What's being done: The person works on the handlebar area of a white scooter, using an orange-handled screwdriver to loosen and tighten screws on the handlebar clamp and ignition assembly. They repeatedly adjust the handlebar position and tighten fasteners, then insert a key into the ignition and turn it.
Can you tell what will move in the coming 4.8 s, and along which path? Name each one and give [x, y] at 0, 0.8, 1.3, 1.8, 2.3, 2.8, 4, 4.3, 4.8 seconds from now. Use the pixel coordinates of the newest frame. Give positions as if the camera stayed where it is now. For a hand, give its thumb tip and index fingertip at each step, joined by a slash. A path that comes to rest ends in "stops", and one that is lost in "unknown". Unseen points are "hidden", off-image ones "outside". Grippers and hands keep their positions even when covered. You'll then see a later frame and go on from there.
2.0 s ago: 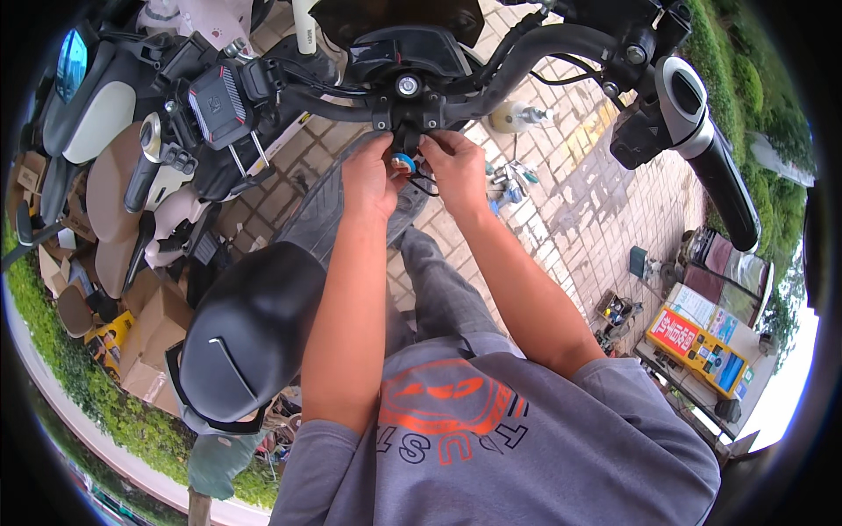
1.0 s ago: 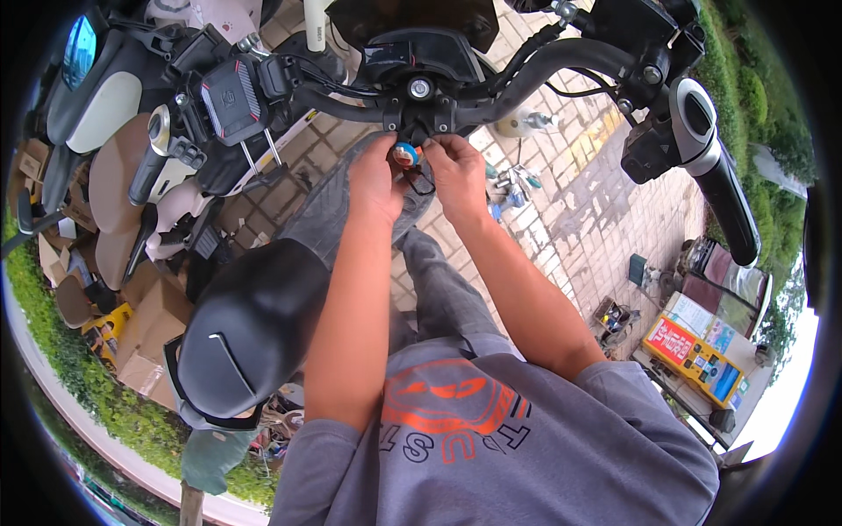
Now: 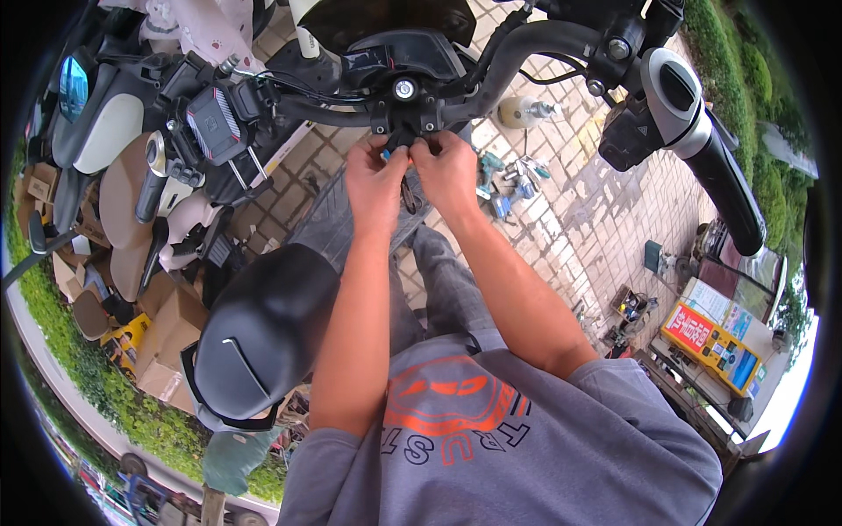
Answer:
left hand: [403, 149]/[388, 138] [403, 143]/[391, 142] [406, 138]/[404, 143] [401, 130]/[404, 141] [405, 130]/[408, 144] [414, 166]/[394, 148] [391, 151]/[396, 150] [386, 144]/[395, 142] [387, 136]/[391, 135]
right hand: [420, 141]/[424, 146] [418, 140]/[412, 145] [418, 141]/[418, 142] [413, 140]/[419, 140] [417, 129]/[423, 135] [408, 189]/[410, 171] [417, 150]/[414, 147] [412, 146]/[411, 155] [416, 139]/[414, 147]

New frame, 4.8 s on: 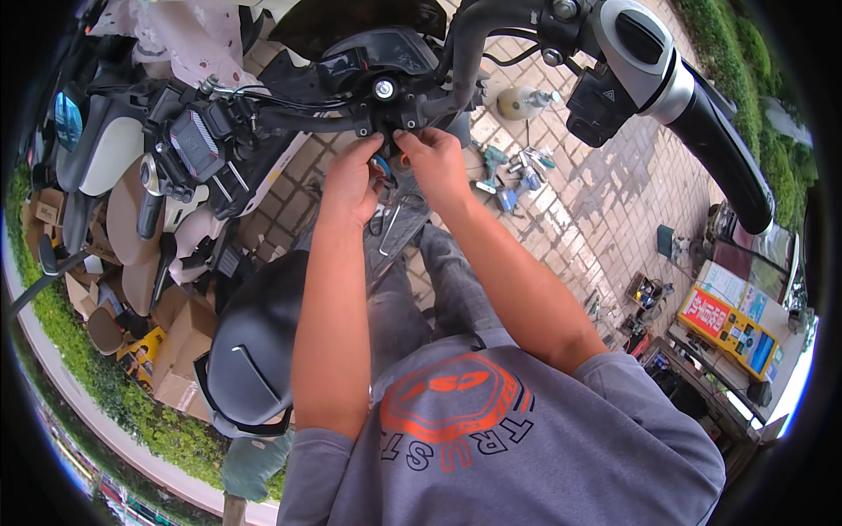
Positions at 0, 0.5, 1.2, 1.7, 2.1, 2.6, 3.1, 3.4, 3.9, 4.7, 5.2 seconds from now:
key bunch with round blue fob: [383, 167] [387, 164] [386, 174] [380, 178] [381, 184] [376, 162] [376, 174] [358, 150] [345, 104] [344, 89] [349, 85]
left hand: [374, 137]/[378, 136] [376, 132]/[378, 132] [372, 156]/[375, 155] [369, 164]/[380, 163] [381, 156]/[380, 156] [369, 135]/[371, 141] [370, 146]/[370, 147] [373, 144]/[354, 133] [356, 106]/[349, 99] [350, 98]/[352, 78] [349, 93]/[352, 78]
right hand: [403, 138]/[402, 146] [393, 136]/[395, 148] [393, 153]/[398, 167] [396, 152]/[391, 156] [394, 146]/[386, 155] [399, 135]/[388, 136] [391, 143]/[388, 153] [389, 152]/[383, 156] [363, 136]/[365, 134] [323, 149]/[341, 119] [347, 155]/[350, 120]

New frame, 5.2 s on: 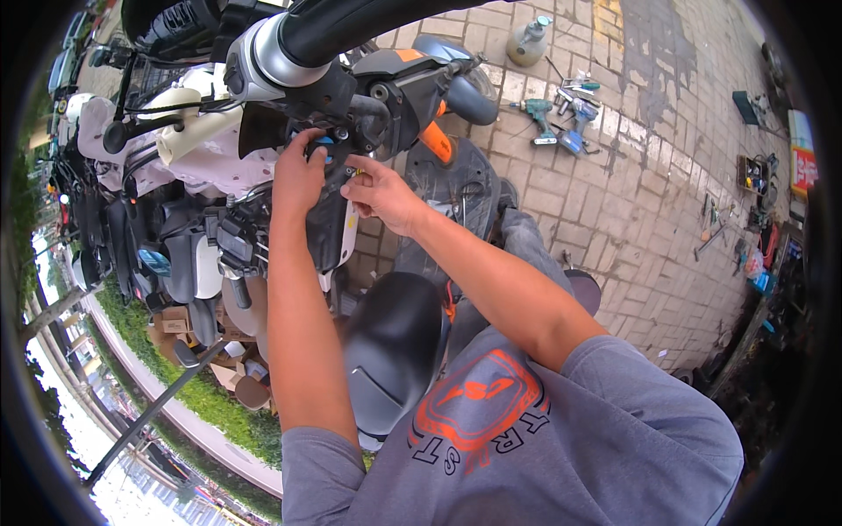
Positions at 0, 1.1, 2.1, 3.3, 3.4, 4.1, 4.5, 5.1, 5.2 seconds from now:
key bunch with round blue fob: [322, 143] [330, 150] [353, 172] [370, 189] [371, 190] hidden hidden [388, 177] [385, 179]
left hand: [324, 150]/[323, 136] [337, 154]/[331, 153] [369, 169]/[358, 165] [372, 155]/[383, 156] [372, 156]/[383, 157] [396, 161]/[408, 161] [405, 159]/[413, 165] [386, 151]/[394, 153] [381, 152]/[389, 156]
right hand: [345, 194]/[344, 165] [371, 205]/[363, 159] [399, 184]/[385, 149] [377, 168]/[380, 171] [376, 169]/[379, 173] [402, 171]/[401, 174] [413, 164]/[414, 167] [416, 164]/[414, 156] [409, 164]/[412, 155]

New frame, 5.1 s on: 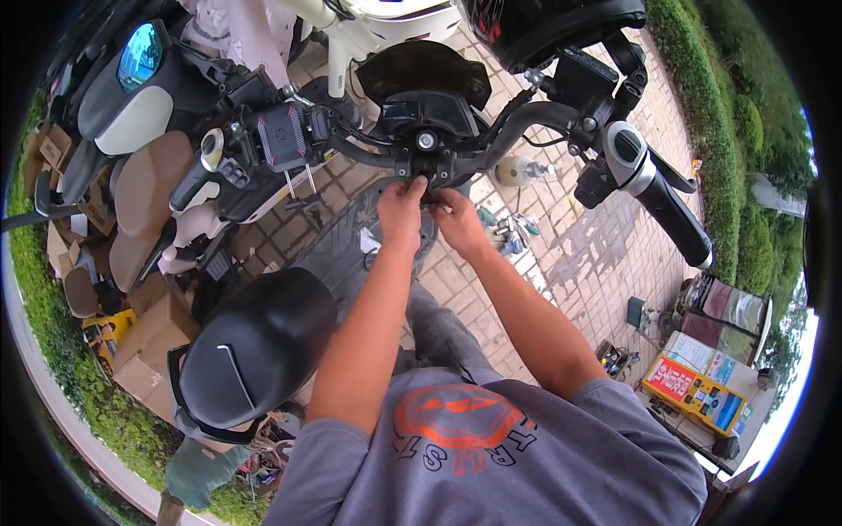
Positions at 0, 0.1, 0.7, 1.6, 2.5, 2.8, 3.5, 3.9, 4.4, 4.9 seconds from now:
black scooter handlebar: [425, 158] [425, 158] [425, 158] [425, 158] [425, 158] [425, 158] [481, 215] [478, 245] [440, 222] [434, 212]
left hand: [421, 178]/[420, 184] [417, 175]/[417, 183] [425, 192]/[423, 190] [423, 210]/[427, 207] [429, 218]/[423, 202] [421, 222]/[403, 208] [348, 305]/[340, 294] [331, 266]/[321, 250] [269, 303]/[272, 298] [247, 376]/[238, 371]
right hand: [431, 206]/[429, 198] [430, 203]/[431, 197] [441, 181]/[446, 189] [429, 201]/[443, 203] [427, 198]/[436, 205] [443, 203]/[446, 201] [648, 222]/[650, 199] [578, 337]/[592, 302] [614, 283]/[619, 250] [646, 237]/[639, 204]

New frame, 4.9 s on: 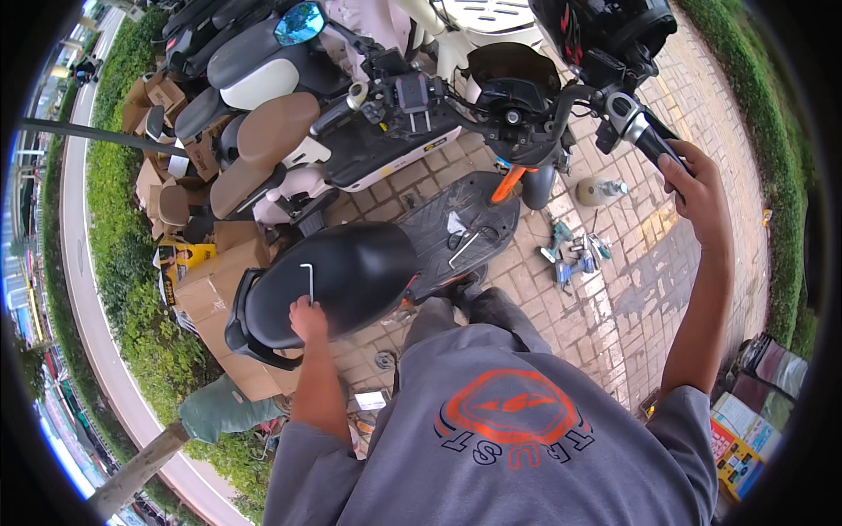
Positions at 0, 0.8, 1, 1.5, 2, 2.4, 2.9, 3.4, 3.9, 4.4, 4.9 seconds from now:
black scooter handlebar: [510, 133] [526, 132] [527, 128] [513, 129] [519, 162] [535, 167] [545, 187] [555, 195] [558, 202] [563, 205] [561, 211]
left hand: [315, 304]/[308, 299] [313, 306]/[289, 304] [330, 256]/[307, 247] [360, 126]/[354, 104] [376, 116]/[379, 106] [402, 89]/[407, 79] [435, 78]/[440, 65] [459, 87]/[463, 74] [477, 102]/[480, 87] [477, 114]/[511, 92] [470, 160]/[480, 142]
right hand: [664, 158]/[662, 147] [656, 156]/[659, 138] [652, 156]/[658, 134] [652, 172]/[666, 157] [668, 261]/[661, 282] [662, 315]/[645, 328] [625, 362]/[607, 365] [631, 371]/[615, 371] [625, 378]/[616, 376] [628, 410]/[627, 390] [540, 214]/[541, 218]

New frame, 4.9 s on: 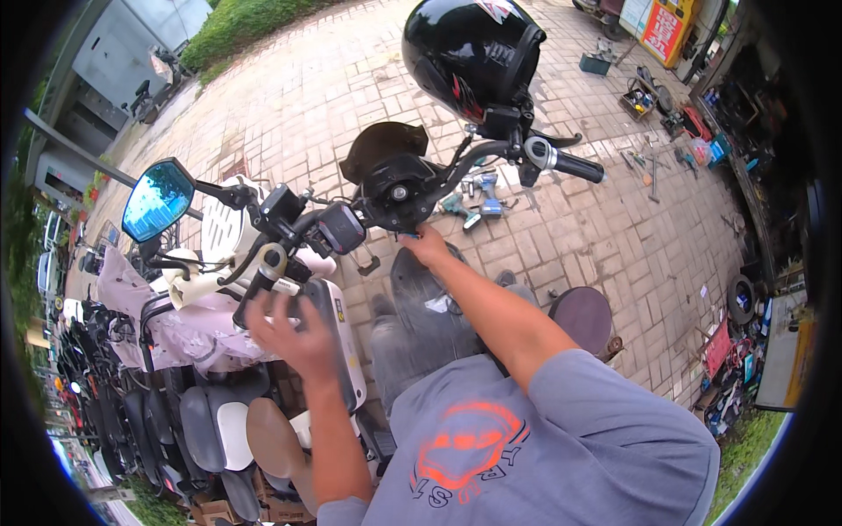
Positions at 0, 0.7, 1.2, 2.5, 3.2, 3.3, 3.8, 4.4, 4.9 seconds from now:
key bunch with round blue fob: [409, 235] [419, 207] [411, 211] [416, 215] [410, 203] [404, 204] [399, 208] [399, 203] [399, 201]
left hand: [302, 301]/[282, 290] [408, 220]/[404, 218] [404, 219]/[404, 217] [403, 225]/[408, 217] [412, 225]/[412, 225] [410, 224]/[409, 223] [406, 228]/[405, 230] [405, 223]/[401, 219] [411, 226]/[412, 226]
right hand: [401, 232]/[409, 231] [422, 195]/[414, 200] [416, 206]/[416, 205] [423, 213]/[419, 203] [409, 206]/[414, 194] [404, 204]/[407, 196] stops

